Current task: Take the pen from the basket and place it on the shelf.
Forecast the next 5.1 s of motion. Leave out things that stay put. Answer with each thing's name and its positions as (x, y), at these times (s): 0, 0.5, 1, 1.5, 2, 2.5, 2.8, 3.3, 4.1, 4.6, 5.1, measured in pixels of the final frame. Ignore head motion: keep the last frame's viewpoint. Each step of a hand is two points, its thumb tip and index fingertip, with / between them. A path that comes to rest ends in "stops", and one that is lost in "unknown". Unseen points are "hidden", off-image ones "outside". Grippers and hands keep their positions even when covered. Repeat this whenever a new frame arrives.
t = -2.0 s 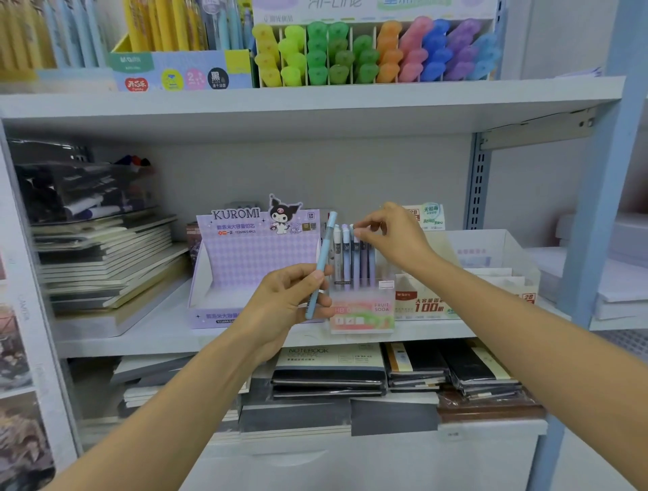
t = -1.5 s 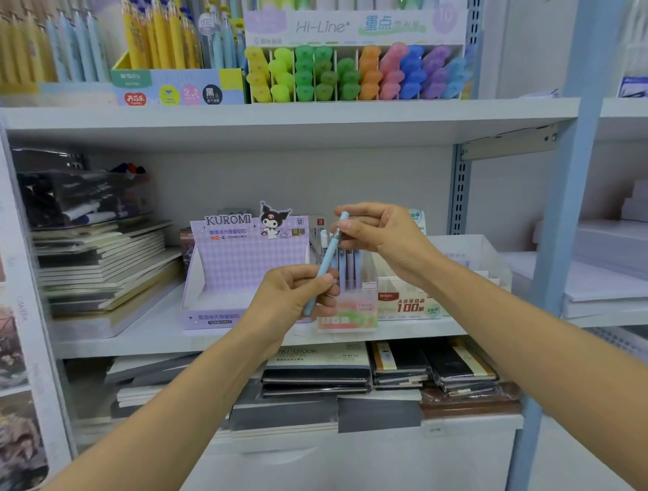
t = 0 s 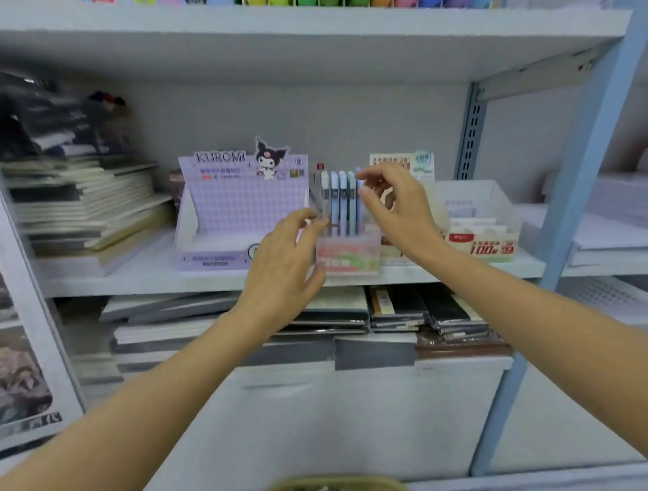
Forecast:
lavender pen: hidden hidden hidden hidden outside outside outside outside outside outside (293, 437)
pinkish white pen: hidden hidden outside outside outside outside outside outside outside (365, 489) (377, 389)
mint green pen: hidden hidden (349, 486) (349, 486) (349, 486) (349, 486) (349, 486) (349, 486) outside (336, 485) (338, 409)
pale pink pen: hidden hidden hidden hidden hidden hidden hidden hidden outside outside (315, 478)
left hand: (322, 261)/(325, 221) outside outside outside outside outside outside outside outside (312, 487)/outside (326, 421)/(329, 437)
right hand: (363, 187)/(359, 179) (348, 489)/(351, 486) outside outside outside outside outside outside outside (331, 482)/(332, 490) (345, 372)/(339, 368)

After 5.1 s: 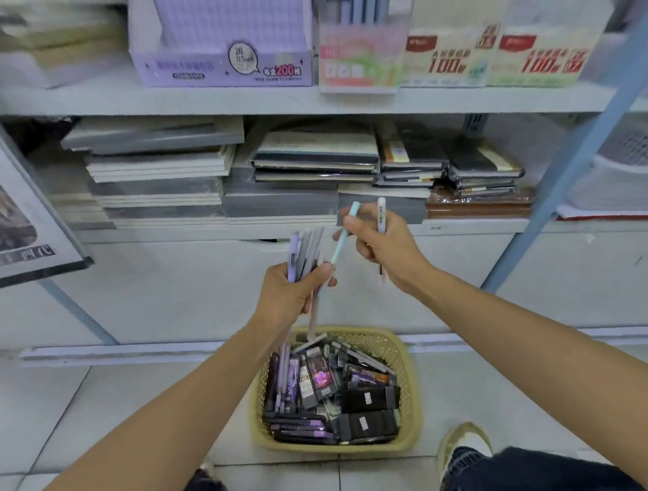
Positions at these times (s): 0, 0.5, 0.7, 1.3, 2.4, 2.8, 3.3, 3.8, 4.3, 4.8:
lavender pen: (292, 275) (248, 26) outside outside outside outside outside outside outside (209, 11)
pinkish white pen: (382, 235) outside outside outside outside outside outside outside outside outside
mint green pen: (339, 247) outside outside outside outside stops
pale pink pen: (314, 309) (301, 80) (309, 39) (329, 24) (336, 19) (305, 16) outside (291, 16) (290, 36) (291, 34)
left hand: (326, 262)/(329, 278) outside/(307, 33) outside outside outside outside outside outside outside outside
right hand: (348, 216)/(342, 215) outside outside outside outside outside outside outside outside outside

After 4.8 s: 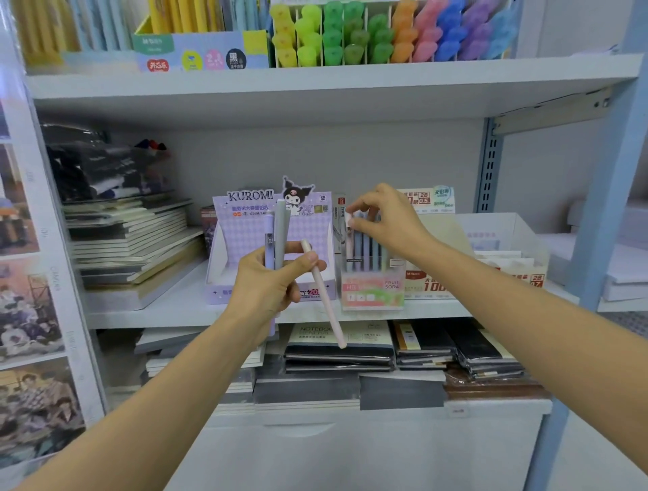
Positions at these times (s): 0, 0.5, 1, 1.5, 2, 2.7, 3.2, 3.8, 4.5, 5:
lavender pen: (270, 280) (308, 266) (308, 259) (299, 322) (298, 317) (269, 295) (292, 284) (298, 307) (307, 313) (315, 318)
pale pink pen: (324, 294) (350, 290) (384, 202) (366, 231) (358, 241) stops
gray pen: hidden hidden hidden (314, 272) (324, 278) (337, 251) (346, 281) (390, 210) (372, 240) hidden
gray pen: hidden hidden hidden hidden hidden hidden hidden hidden (332, 284) (342, 293)
gray pen: (279, 248) (323, 242) (319, 244) (307, 283) (308, 289) (274, 259) (305, 254) (310, 280) (320, 291) (331, 295)
left hand: (312, 252)/(308, 251) (356, 258)/(345, 256) (336, 256)/(333, 264) (327, 271)/(335, 281) (334, 267)/(343, 285) (307, 248)/(304, 264) (345, 256)/(332, 260) (317, 269)/(328, 274) (338, 272)/(355, 279) (351, 273)/(371, 286)
right hand: (351, 219)/(350, 210) (358, 232)/(351, 233) (415, 164)/(407, 164) (371, 207)/(365, 209) (358, 216)/(359, 212) (385, 257)/(381, 257) (357, 237)/(348, 244) (410, 172)/(408, 173) (373, 213)/(375, 207) (357, 238)/(350, 236)

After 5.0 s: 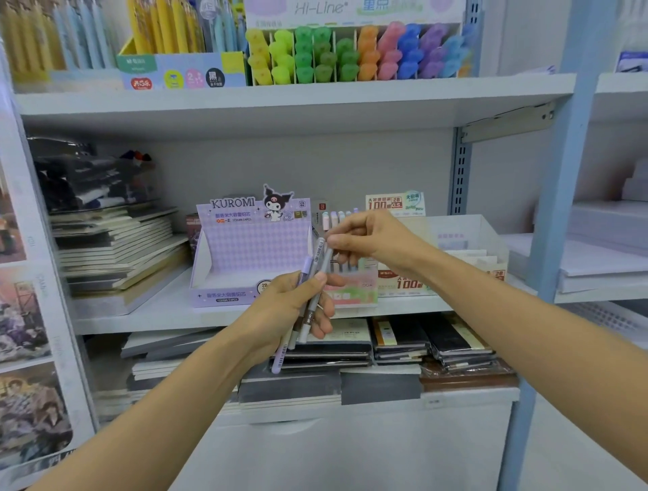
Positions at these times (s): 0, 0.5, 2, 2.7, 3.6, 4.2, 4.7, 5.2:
lavender pen: (292, 315) (262, 287) (294, 286) (284, 287) (309, 268) (305, 268) (304, 269) (310, 270)
gray pen: (317, 291) (314, 248) (356, 240) hidden hidden hidden hidden hidden
gray pen: (307, 293) (258, 253) (302, 260) (328, 251) (342, 291) (383, 192) (368, 233) (370, 233)
left hand: (324, 272)/(343, 284) (299, 241)/(294, 242) (306, 265)/(319, 267) (315, 275)/(321, 272) (346, 265)/(343, 272) (308, 253)/(326, 256) (312, 265)/(319, 266) (310, 270)/(318, 263)
right hand: (330, 240)/(324, 238) (356, 275)/(354, 276) (360, 208)/(357, 205) (348, 220)/(343, 216) (336, 229)/(327, 227) (406, 155)/(399, 152) (373, 205)/(368, 205) (372, 204)/(373, 201)

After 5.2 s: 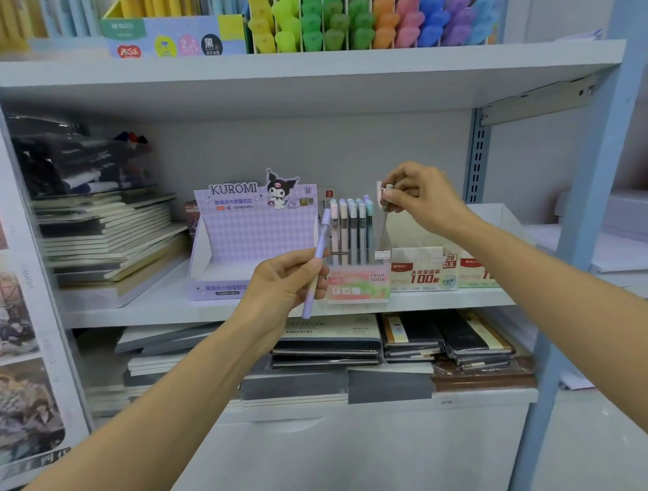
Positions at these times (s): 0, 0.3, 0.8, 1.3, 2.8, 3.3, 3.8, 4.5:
lavender pen: (317, 263) (320, 260) (342, 252) (382, 230) hidden hidden hidden hidden
gray pen: (383, 223) (372, 235) hidden hidden hidden hidden hidden hidden
left hand: (317, 262)/(326, 256) (321, 261)/(320, 253) (341, 252)/(344, 241) (356, 295)/(353, 236) outside outside outside outside
right hand: (385, 191)/(387, 187) (374, 207)/(372, 199) (347, 204)/(336, 206) (391, 195)/(383, 200) outside outside outside outside

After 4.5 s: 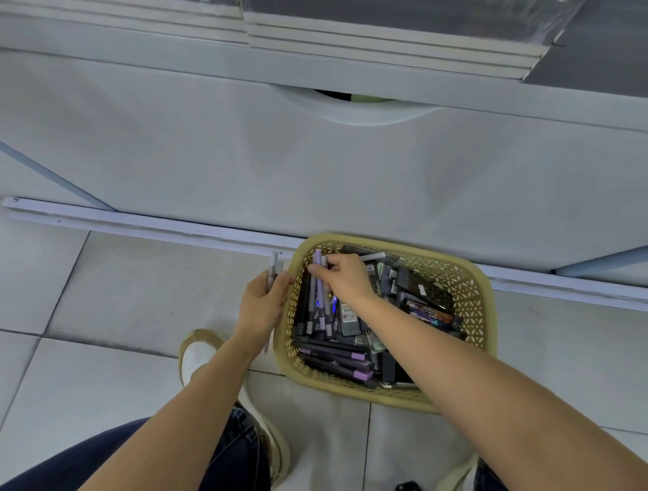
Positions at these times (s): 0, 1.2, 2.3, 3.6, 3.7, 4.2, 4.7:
gray pen with white cap: (369, 257) (364, 260) (372, 208) hidden hidden hidden hidden
bunch of purple and gray pens: (271, 294) (301, 298) (285, 227) hidden hidden hidden hidden
left hand: (287, 272)/(293, 284) (323, 282)/(322, 295) (345, 205)/(342, 207) unknown
right hand: (310, 266)/(322, 280) (383, 252)/(382, 262) (424, 241)/(401, 246) unknown

